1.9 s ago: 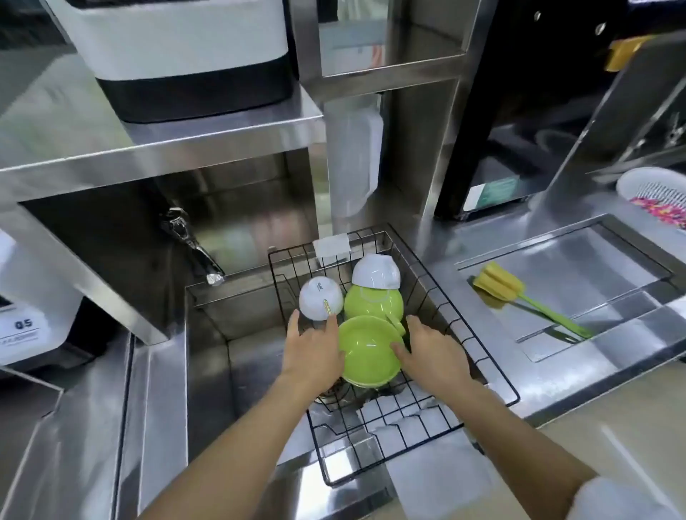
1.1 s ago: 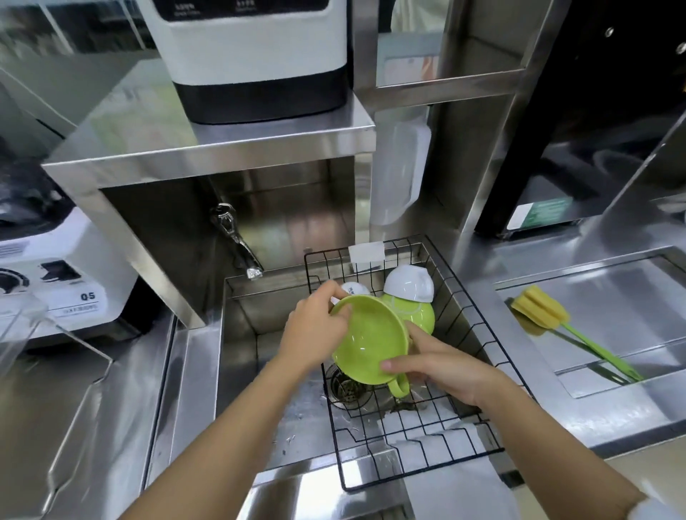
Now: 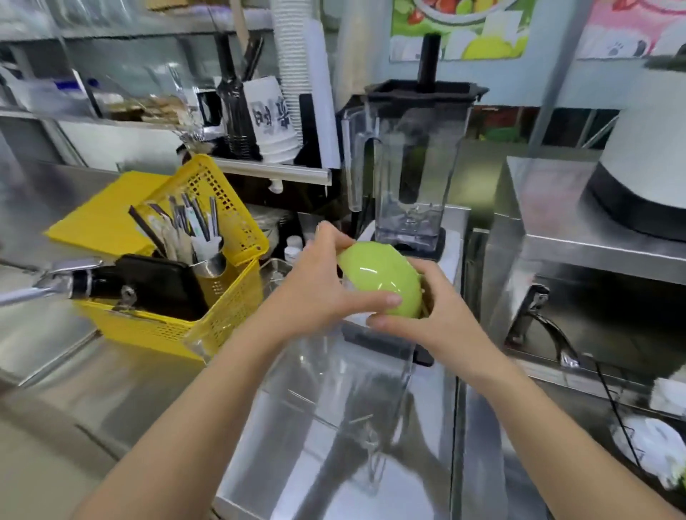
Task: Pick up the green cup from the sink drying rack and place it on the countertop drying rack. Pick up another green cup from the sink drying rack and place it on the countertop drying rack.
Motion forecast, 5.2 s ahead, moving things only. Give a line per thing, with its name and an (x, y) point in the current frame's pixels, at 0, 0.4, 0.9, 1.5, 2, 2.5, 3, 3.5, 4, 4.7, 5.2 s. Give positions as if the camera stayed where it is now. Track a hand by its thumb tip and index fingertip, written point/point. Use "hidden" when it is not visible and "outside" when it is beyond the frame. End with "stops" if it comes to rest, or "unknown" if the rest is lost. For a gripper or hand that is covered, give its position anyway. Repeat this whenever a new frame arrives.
green cup with handle: (379, 279) (292, 291) (282, 300) hidden hidden hidden hidden hidden hidden hidden hidden
left hand: (408, 306)/(358, 245) (289, 316)/(271, 267) (280, 325)/(278, 275) (385, 293)/(379, 242) outside outside outside outside outside outside outside
right hand: (363, 323)/(388, 258) (270, 328)/(299, 261) (270, 332)/(295, 286) (381, 296)/(399, 249) outside outside outside outside outside outside outside

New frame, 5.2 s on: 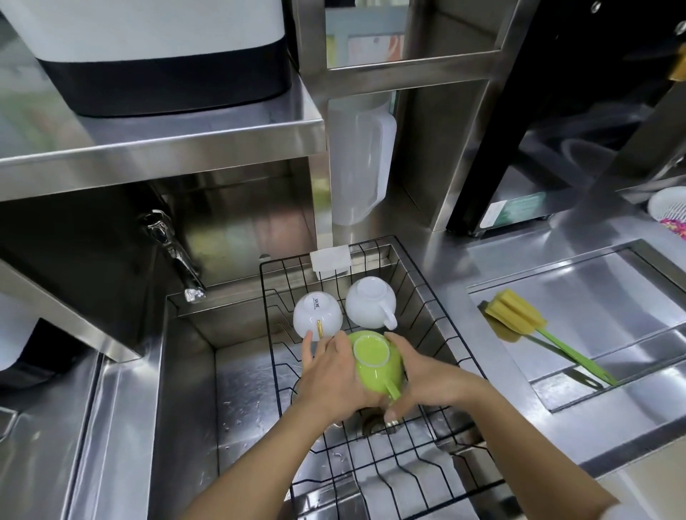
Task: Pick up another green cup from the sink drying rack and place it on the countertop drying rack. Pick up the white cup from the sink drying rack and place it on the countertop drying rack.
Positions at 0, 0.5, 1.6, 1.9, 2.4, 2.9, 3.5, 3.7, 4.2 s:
green cup with handle: (375, 363) (337, 327) outside outside outside stops
left hand: (392, 397)/(352, 344) (360, 366)/(312, 305) outside outside outside (114, 362)/(112, 268) (316, 332)/(311, 292) (316, 328)/(310, 287) (310, 327)/(307, 299)
right hand: (384, 419)/(376, 336) (340, 381)/(343, 288) outside outside outside (117, 343)/(175, 271) (313, 339)/(325, 304) (309, 336)/(322, 303) (308, 345)/(317, 310)

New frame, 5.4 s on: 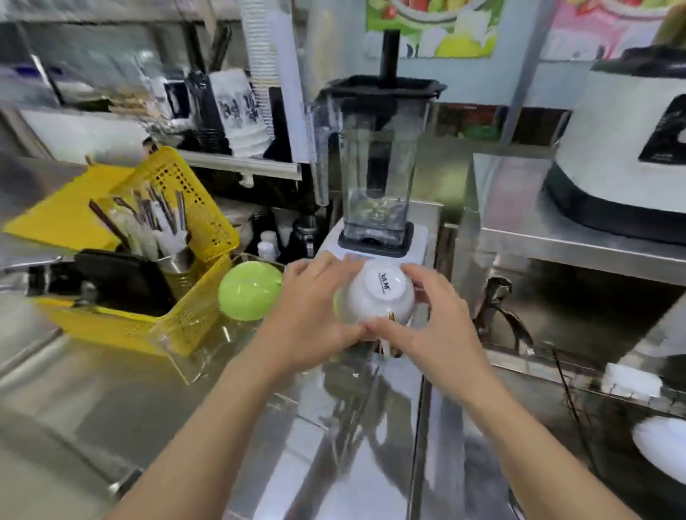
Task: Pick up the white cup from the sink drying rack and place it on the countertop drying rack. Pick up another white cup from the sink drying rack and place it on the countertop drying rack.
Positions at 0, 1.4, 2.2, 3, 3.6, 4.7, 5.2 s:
white cup with gold handle: (381, 294) (218, 342) stops
plain white cup: (662, 447) (662, 447) (662, 447) (668, 447) (649, 390) (311, 351) (313, 356)
left hand: (382, 327)/(370, 263) (272, 329)/(268, 262) (682, 429)/(655, 370) (685, 476)/(671, 433) (672, 425)/(646, 365) (321, 393)/(294, 332) (322, 392)/(295, 341)
right hand: (363, 322)/(387, 270) (270, 317)/(299, 267) outside (682, 450)/outside (640, 407)/(673, 359) (287, 377)/(313, 317) (291, 379)/(316, 318)

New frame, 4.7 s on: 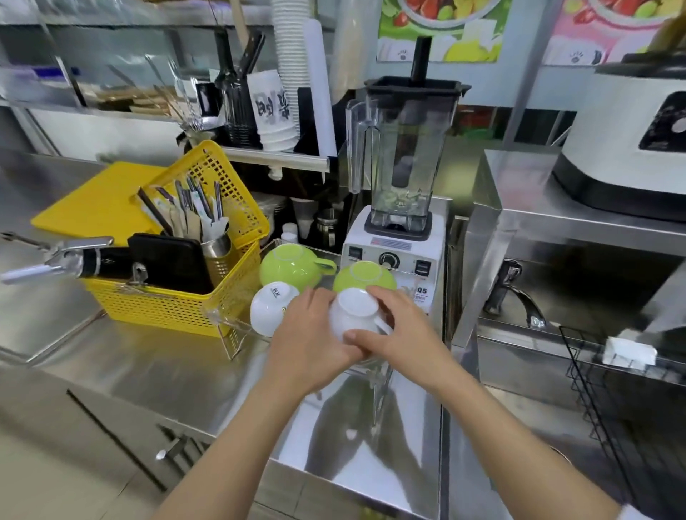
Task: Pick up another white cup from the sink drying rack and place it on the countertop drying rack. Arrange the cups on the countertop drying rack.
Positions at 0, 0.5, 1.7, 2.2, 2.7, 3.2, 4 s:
plain white cup: (355, 314) (353, 320) (353, 326) (344, 328) stops
left hand: (370, 346)/(341, 298) (368, 348)/(337, 308) (375, 350)/(339, 304) (364, 145)/(320, 100) (340, 119)/(301, 56) (362, 282)/(365, 249) (363, 280)/(357, 259)
right hand: (342, 332)/(358, 283) (342, 337)/(357, 287) (368, 313)/(381, 288) (517, 169)/(517, 143) (498, 97)/(519, 75) (361, 295)/(374, 282) (392, 288)/(378, 268)

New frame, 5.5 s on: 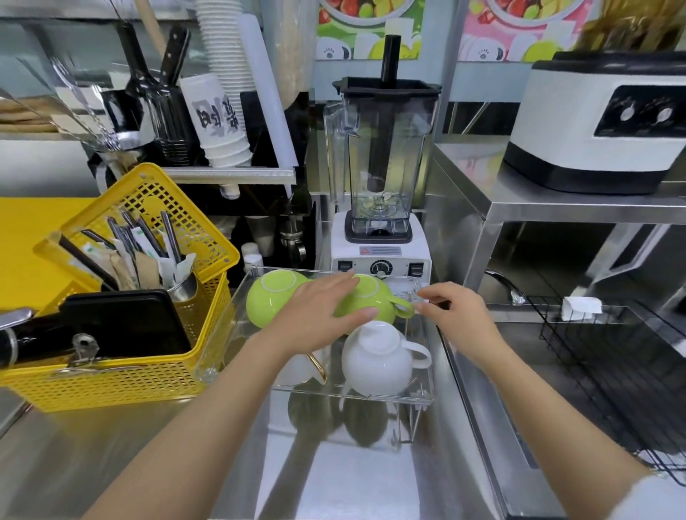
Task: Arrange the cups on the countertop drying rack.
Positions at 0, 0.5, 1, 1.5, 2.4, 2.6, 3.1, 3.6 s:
green cup with handle: (273, 298) (273, 298) (273, 298) (273, 298) (288, 297) (293, 295) (292, 297) (285, 297)
green cup with handle: (368, 299) (367, 300) (341, 307) stops
white cup with gold handle: (301, 368) (301, 368) (301, 368) (289, 352) (281, 354) stops
left hand: (379, 313)/(363, 275) (378, 320)/(364, 283) (309, 325)/(311, 298) (290, 373)/(294, 311) (289, 301)/(269, 272) (303, 308)/(274, 265) (301, 310)/(273, 267) (287, 315)/(272, 264)
right hand: (414, 302)/(413, 292) (408, 296)/(404, 295) (358, 295)/(358, 301) (310, 356)/(324, 354) (325, 286)/(329, 277) (315, 292)/(326, 276) (314, 299)/(329, 291) (312, 299)/(318, 294)

